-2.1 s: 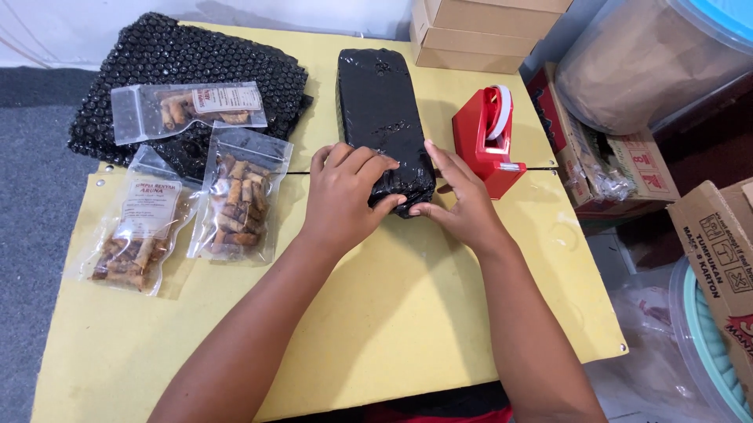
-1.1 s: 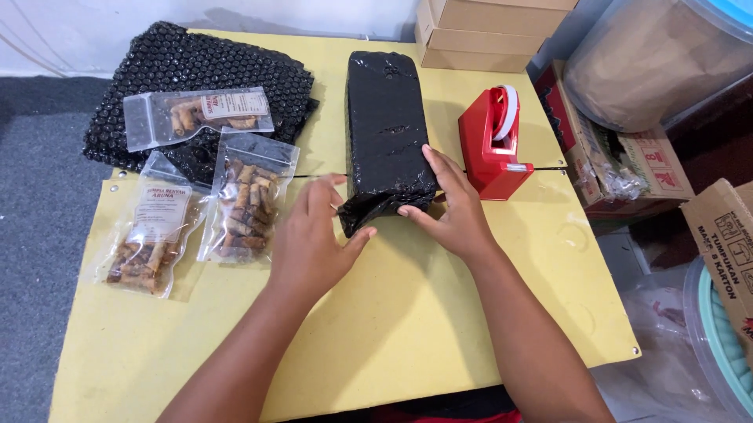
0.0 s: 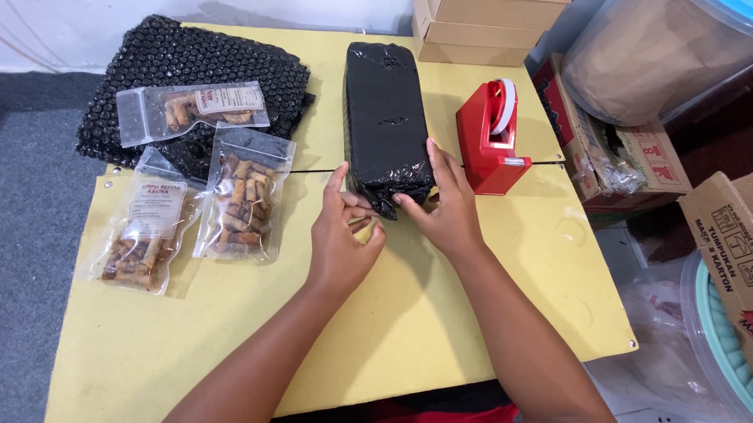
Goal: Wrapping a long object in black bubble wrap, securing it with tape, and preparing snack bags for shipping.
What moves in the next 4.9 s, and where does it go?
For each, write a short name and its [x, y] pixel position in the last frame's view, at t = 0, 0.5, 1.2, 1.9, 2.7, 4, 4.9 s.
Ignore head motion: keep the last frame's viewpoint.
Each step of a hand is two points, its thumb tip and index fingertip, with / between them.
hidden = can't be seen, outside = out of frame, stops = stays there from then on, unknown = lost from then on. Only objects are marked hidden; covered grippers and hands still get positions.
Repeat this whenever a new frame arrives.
black plastic-wrapped box: [387, 122] [391, 119] [386, 114] [385, 114] [378, 107] stops
left hand: [376, 227]/[342, 167] [380, 201]/[397, 143] [392, 194]/[400, 136] [401, 194]/[404, 136] [395, 196]/[409, 163] [401, 188]/[411, 148] [413, 175]/[413, 140]
right hand: [399, 195]/[430, 139] [401, 193]/[432, 141] [401, 199]/[434, 140] [412, 195]/[432, 140] [393, 148]/[397, 151] [433, 201]/[444, 185] [449, 191]/[463, 190]

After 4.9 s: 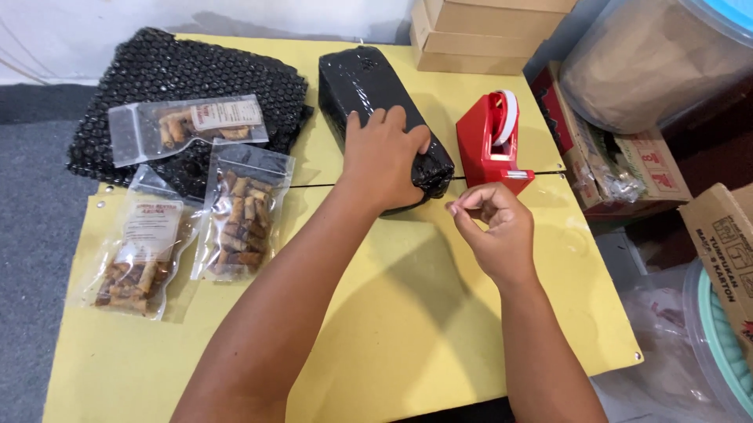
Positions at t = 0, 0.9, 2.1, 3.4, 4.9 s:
left hand: [415, 191]/[415, 156] [413, 190]/[413, 155] [414, 192]/[412, 156] [415, 193]/[411, 159] [395, 218]/[366, 141]
right hand: [453, 207]/[467, 206] [421, 209]/[443, 211] [418, 215]/[428, 210] [435, 191]/[443, 187] [421, 206]/[431, 171]

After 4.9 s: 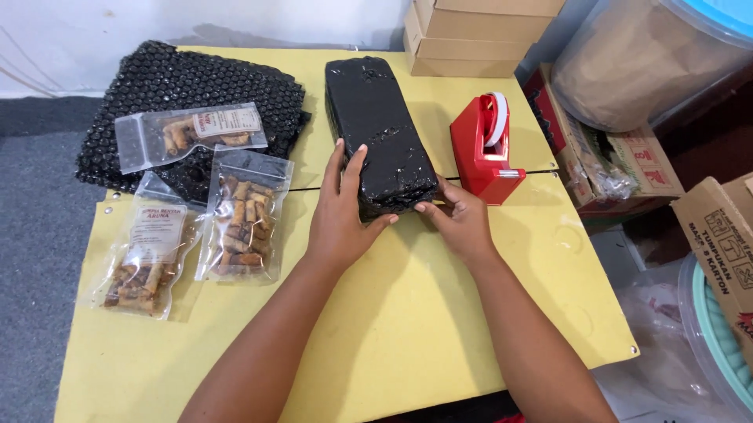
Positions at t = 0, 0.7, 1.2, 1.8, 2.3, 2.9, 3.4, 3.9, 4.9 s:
black plastic-wrapped box: [376, 135] [381, 136] [383, 143] [427, 136] [433, 149] [390, 181] [382, 194] [382, 216] [375, 187]
left hand: [392, 217]/[362, 143] [389, 197]/[333, 136] [357, 186]/[340, 158] [339, 194]/[361, 146] [331, 188]/[364, 151] [348, 168]/[338, 152] [339, 194]/[348, 162] [331, 201]/[360, 171] [314, 165]/[303, 122]
right hand: [417, 205]/[427, 172] [437, 194]/[434, 165] [439, 194]/[431, 170] [506, 185]/[444, 183] [510, 203]/[467, 187] [452, 185]/[435, 161] [452, 188]/[456, 158] [443, 202]/[488, 140] [452, 189]/[465, 165]

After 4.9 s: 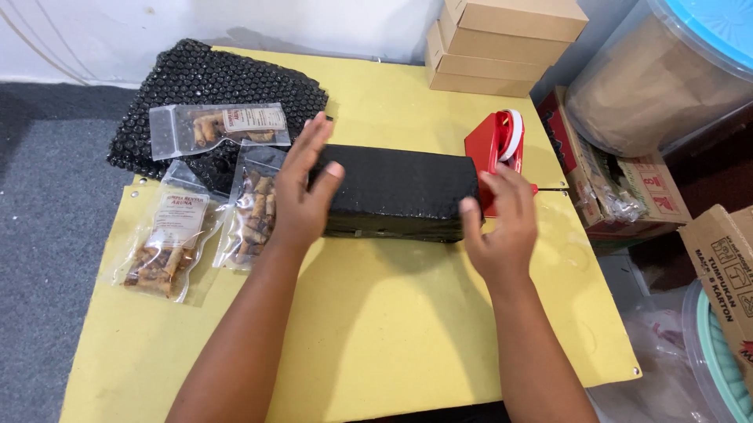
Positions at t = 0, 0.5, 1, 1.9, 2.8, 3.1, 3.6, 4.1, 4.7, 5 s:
black plastic-wrapped box: [394, 192] [392, 190] [401, 145] [406, 68] [392, 44] stops
brown cardboard box: [513, 26] [513, 26] [513, 26] [513, 26] [502, 21] [495, 14] outside [434, 3] [443, 61] [441, 60]
left hand: [338, 166]/[332, 125] [346, 187]/[323, 146] [344, 172]/[301, 121] [366, 108]/[335, 75] [454, 77]/[435, 30] [450, 55]/[412, 20] [445, 51]/[418, 7] [357, 97]/[327, 55] [384, 118]/[355, 76] [375, 109]/[339, 72]
right hand: [467, 199]/[482, 177] [447, 208]/[470, 167] [460, 182]/[494, 143] [430, 115]/[467, 77] [472, 80]/[483, 29] [467, 77]/[476, 38] [450, 57]/[457, 23] [374, 120]/[360, 70] [458, 131]/[468, 87] [459, 135]/[465, 91]

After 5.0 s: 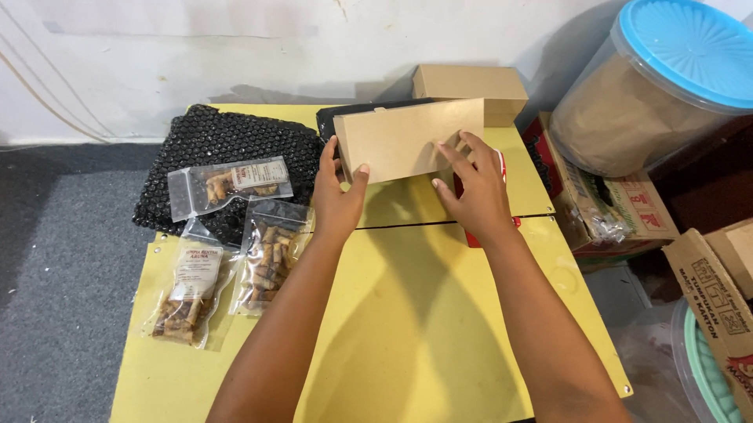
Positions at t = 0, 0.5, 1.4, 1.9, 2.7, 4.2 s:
brown cardboard box: [409, 140] [390, 122] [477, 152] [498, 169] stops
red tape dispenser: [488, 202] [488, 202] [488, 202] [488, 202] [488, 202] [490, 250]
left hand: [362, 169]/[330, 138] [346, 167]/[311, 146] [435, 162]/[406, 160] [436, 184]/[434, 143] [379, 189]/[372, 142] [386, 282]/[384, 247]
right hand: [438, 182]/[439, 148] [470, 207]/[527, 153] [542, 208]/[561, 174] [511, 191]/[500, 178] [493, 185]/[490, 183] [448, 235]/[461, 214]

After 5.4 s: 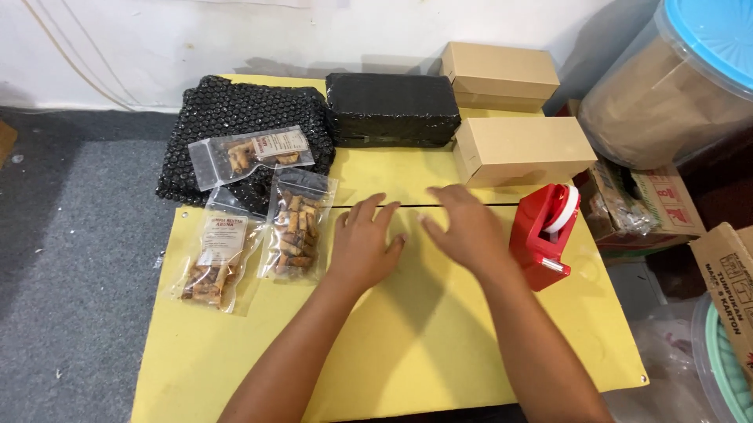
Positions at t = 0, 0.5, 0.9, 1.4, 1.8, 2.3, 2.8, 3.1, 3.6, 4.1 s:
clear bag of snack rolls: [296, 227] [296, 227] [296, 227] [296, 227] [296, 227] [296, 227] [296, 227] [296, 227] [335, 227] [258, 202]
small black bubble wrap piece: [251, 192] [251, 192] [251, 192] [251, 192] [251, 192] [318, 169] [320, 139] [375, 94] [427, 179] [418, 193]
left hand: [400, 240]/[395, 205] [367, 229]/[360, 204] [324, 174]/[301, 136] [301, 150]/[289, 139] [289, 142]/[276, 134] [278, 147]/[274, 138] [301, 151]/[277, 138] [314, 171]/[299, 152] [348, 239]/[351, 207] [312, 207]/[282, 180]
right hand: [428, 220]/[428, 190] [400, 241]/[401, 215] [377, 199]/[370, 182] [333, 158]/[329, 154] [316, 134]/[311, 132] [319, 173]/[315, 153] [338, 126]/[339, 120] [425, 111]/[431, 102] [456, 206]/[463, 202] [449, 214]/[453, 211]

